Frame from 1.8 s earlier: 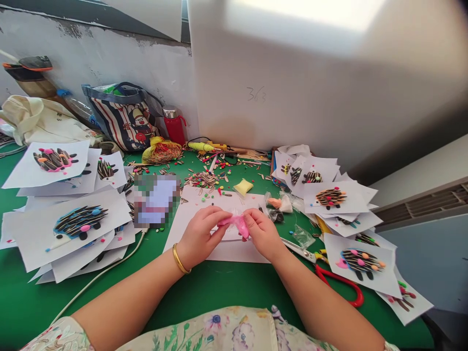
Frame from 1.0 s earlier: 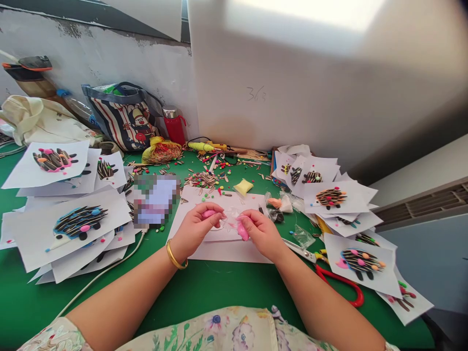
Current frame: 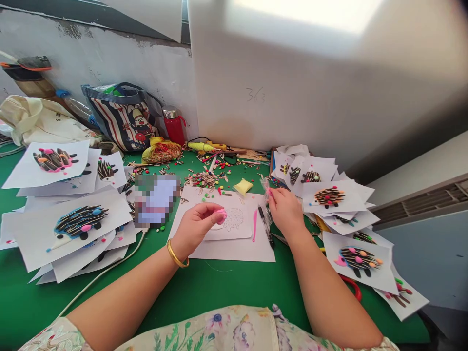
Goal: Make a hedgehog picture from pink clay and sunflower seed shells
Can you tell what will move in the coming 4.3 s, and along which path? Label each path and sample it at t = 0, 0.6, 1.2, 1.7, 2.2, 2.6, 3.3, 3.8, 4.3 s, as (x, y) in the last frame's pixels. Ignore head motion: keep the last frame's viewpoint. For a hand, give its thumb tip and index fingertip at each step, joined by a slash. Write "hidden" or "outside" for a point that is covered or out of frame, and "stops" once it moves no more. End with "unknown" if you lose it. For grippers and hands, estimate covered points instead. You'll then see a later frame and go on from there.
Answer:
left hand: (225, 214)/(223, 210) (224, 214)/(227, 207) (197, 200)/(229, 203) (208, 207)/(237, 208) (211, 207)/(239, 208) (212, 206)/(214, 203) (216, 209)/(219, 206) (200, 205)/(230, 206) unknown
right hand: (273, 196)/(269, 190) (235, 220)/(229, 214) (195, 271)/(203, 217) (198, 276)/(203, 217) (198, 282)/(199, 223) (236, 219)/(236, 204) (253, 221)/(247, 216) (199, 290)/(202, 228) (202, 284)/(205, 225)

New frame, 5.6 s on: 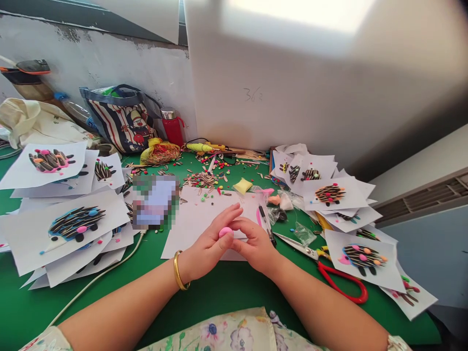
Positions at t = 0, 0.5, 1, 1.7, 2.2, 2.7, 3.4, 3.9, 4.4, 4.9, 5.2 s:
piece of pink clay: (226, 232) (229, 227) (231, 229) (231, 231) (232, 230) (228, 230) (231, 232) (232, 226) (236, 230) (232, 231) (231, 231)
left hand: (236, 236)/(241, 211) (231, 226)/(235, 225) (231, 229)/(237, 227) (231, 231)/(237, 225) (231, 230)/(236, 223) (232, 231)/(237, 221) (231, 231)/(238, 227) (230, 228)/(237, 220) (232, 231)/(238, 222) (229, 227)/(233, 227) (231, 230)/(236, 224)
right hand: (226, 240)/(220, 232) (228, 235)/(226, 230) (228, 233)/(226, 232) (227, 237)/(220, 229) (227, 236)/(221, 234) stops

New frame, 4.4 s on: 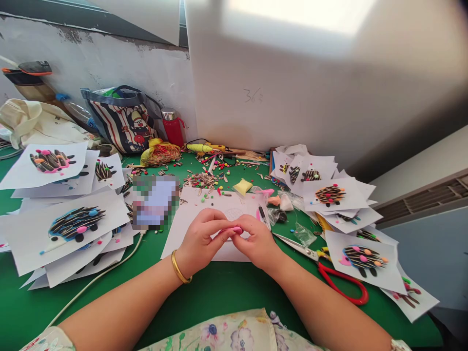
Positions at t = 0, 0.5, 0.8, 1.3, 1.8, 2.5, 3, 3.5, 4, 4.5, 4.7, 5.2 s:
piece of pink clay: (236, 230) (232, 231) (231, 231) (229, 236) (229, 230) (229, 231) (226, 232) (227, 229) (227, 230) (228, 229) (227, 229) (232, 222)
left hand: (232, 231)/(238, 223) (229, 227)/(233, 227) (231, 230)/(236, 224) (232, 232)/(237, 229) (231, 229)/(234, 224) (231, 231)/(238, 223) (227, 222)/(232, 219) (226, 218)/(228, 222) (228, 221)/(230, 222) (233, 228)/(232, 229) (231, 224)/(231, 222) (230, 220)/(231, 214)
right hand: (232, 232)/(226, 235) (229, 233)/(225, 238) (229, 234)/(227, 237) (227, 236)/(224, 239) (230, 232)/(228, 232) (232, 231)/(226, 230) (231, 231)/(229, 227) (231, 231)/(230, 226) (231, 231)/(228, 232) (229, 234)/(225, 237) (230, 232)/(228, 235) (233, 226)/(231, 229)

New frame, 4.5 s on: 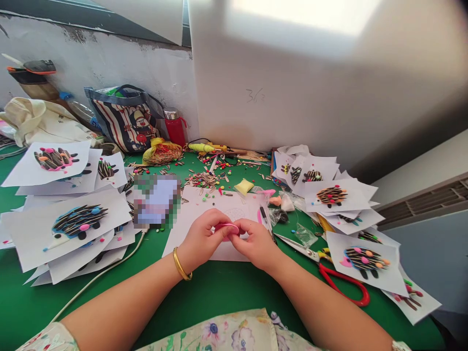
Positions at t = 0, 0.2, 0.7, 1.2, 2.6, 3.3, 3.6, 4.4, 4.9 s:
piece of pink clay: (229, 228) (229, 228) (234, 222) (232, 228) (230, 219) stops
left hand: (234, 228)/(233, 229) (233, 224)/(233, 222) (231, 220)/(233, 214) (232, 221)/(231, 225) (229, 217)/(224, 202) (223, 237)/(230, 209) (222, 237)/(232, 217) (221, 237)/(234, 223) (222, 238)/(235, 222)
right hand: (230, 234)/(226, 236) (232, 232)/(229, 234) (235, 226)/(232, 229) (236, 223)/(235, 226) (245, 217)/(239, 206) (237, 214)/(232, 211) (237, 214)/(234, 210) (245, 221)/(235, 213) (234, 231)/(230, 216)

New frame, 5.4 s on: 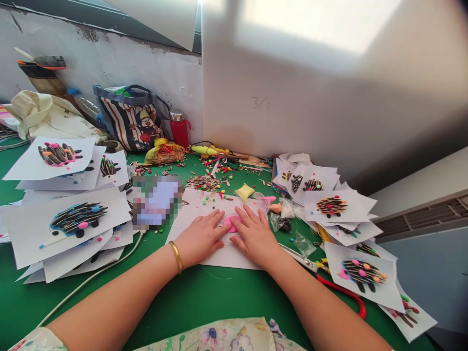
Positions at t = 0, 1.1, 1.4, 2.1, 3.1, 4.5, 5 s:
left hand: (220, 242)/(231, 226) (221, 243)/(230, 228) (220, 243)/(231, 228) (219, 242)/(230, 228) (220, 243)/(231, 228) (219, 243)/(231, 226) (221, 242)/(228, 214)
right hand: (231, 237)/(230, 219) (231, 232)/(231, 216) (233, 231)/(234, 213) (234, 234)/(235, 217) (239, 238)/(239, 224) (238, 245)/(235, 228) (233, 250)/(230, 230)

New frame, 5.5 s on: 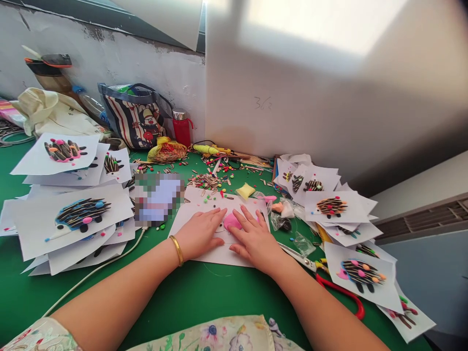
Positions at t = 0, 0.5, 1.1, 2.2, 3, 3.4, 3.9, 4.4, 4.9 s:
right hand: (230, 247)/(227, 228) (229, 246)/(226, 227) (224, 243)/(225, 223) (224, 237)/(226, 217) (233, 226)/(231, 214) (238, 224)/(236, 211) (240, 224)/(238, 213) (241, 225)/(239, 215) (242, 226)/(241, 216)

